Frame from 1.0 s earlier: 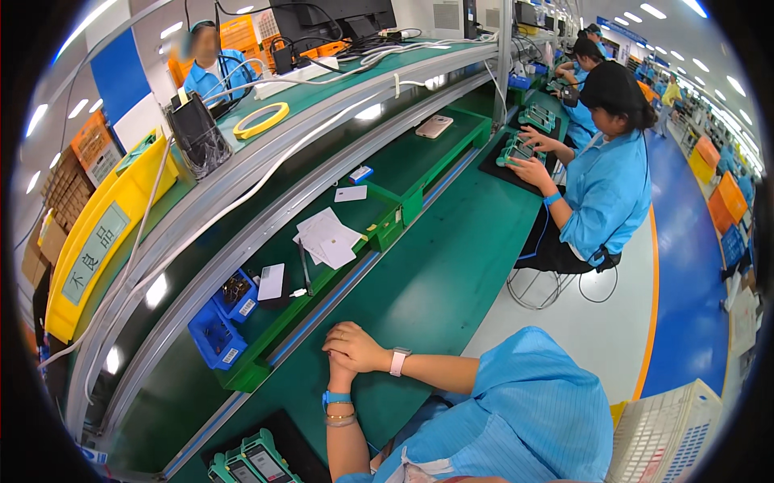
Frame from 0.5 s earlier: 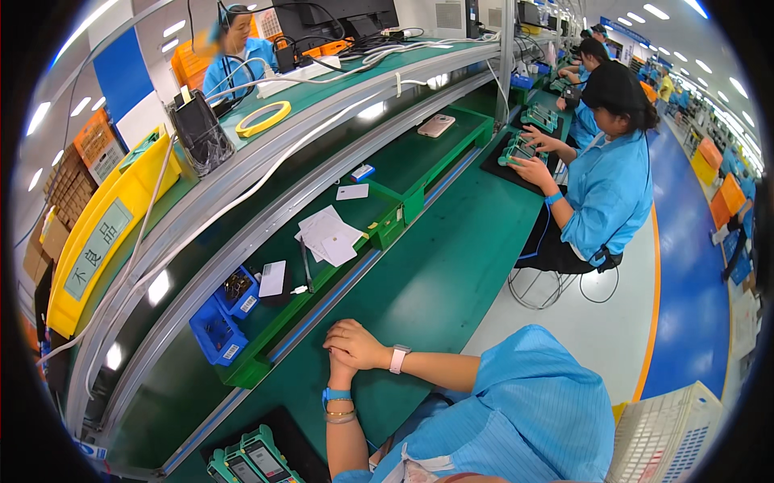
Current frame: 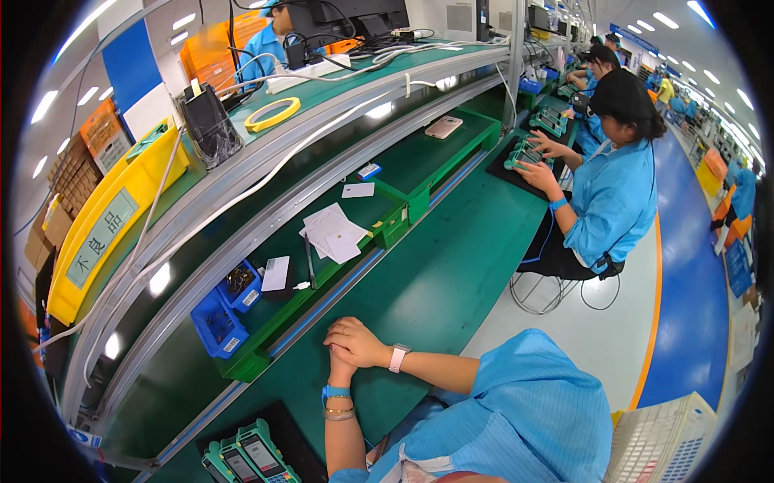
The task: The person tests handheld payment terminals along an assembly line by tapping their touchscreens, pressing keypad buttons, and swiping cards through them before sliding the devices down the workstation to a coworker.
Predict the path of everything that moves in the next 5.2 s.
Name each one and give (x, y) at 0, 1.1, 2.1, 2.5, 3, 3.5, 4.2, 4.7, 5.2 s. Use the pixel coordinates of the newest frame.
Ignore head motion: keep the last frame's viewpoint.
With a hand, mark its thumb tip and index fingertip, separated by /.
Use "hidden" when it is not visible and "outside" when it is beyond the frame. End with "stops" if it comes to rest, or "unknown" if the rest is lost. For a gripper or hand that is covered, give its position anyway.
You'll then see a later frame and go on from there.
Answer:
black rectangular mat: (256, 454) (259, 462) (294, 439) (366, 372) (385, 358) stops
green payment terminal: (218, 467) (227, 475) (268, 466) (330, 404) (352, 372) (297, 394) (360, 375) stops
green payment terminal: (239, 466) (244, 468) (281, 446) (351, 377) (381, 349) stops
green payment terminal: (264, 456) (264, 457) (291, 421) (379, 345) (411, 316) stops
right hand: (334, 348)/(327, 342) (336, 363)/(328, 358) (330, 384)/(326, 379) (419, 324)/(409, 320) (425, 307)/(419, 291) (424, 312)/(416, 300) (432, 308)/(422, 297) (424, 354)/(411, 345) (431, 338)/(419, 328)

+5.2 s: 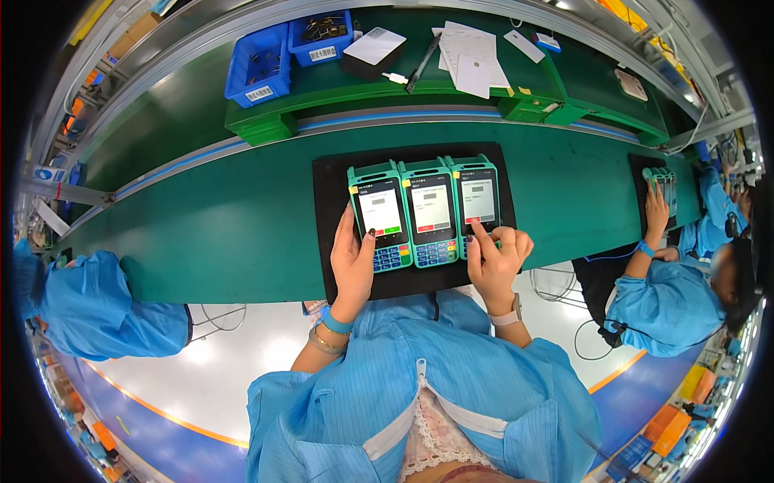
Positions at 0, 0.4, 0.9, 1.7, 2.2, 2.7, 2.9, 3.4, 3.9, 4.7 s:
left hand: (371, 234)/(353, 203) (368, 235)/(352, 204) (371, 243)/(352, 203) (394, 249)/(345, 205) (396, 249)/(346, 205) (382, 246)/(349, 206) (374, 252)/(357, 220) (383, 256)/(372, 234) (402, 246)/(389, 226) (313, 237)/(296, 218)
right hand: (474, 241)/(474, 222) (443, 246)/(442, 228) (511, 220)/(518, 196) (469, 239)/(503, 198) (453, 245)/(495, 198) (492, 235)/(512, 197) (492, 231)/(507, 199) (434, 232)/(441, 208) (448, 231)/(451, 211) (481, 214)/(489, 198)

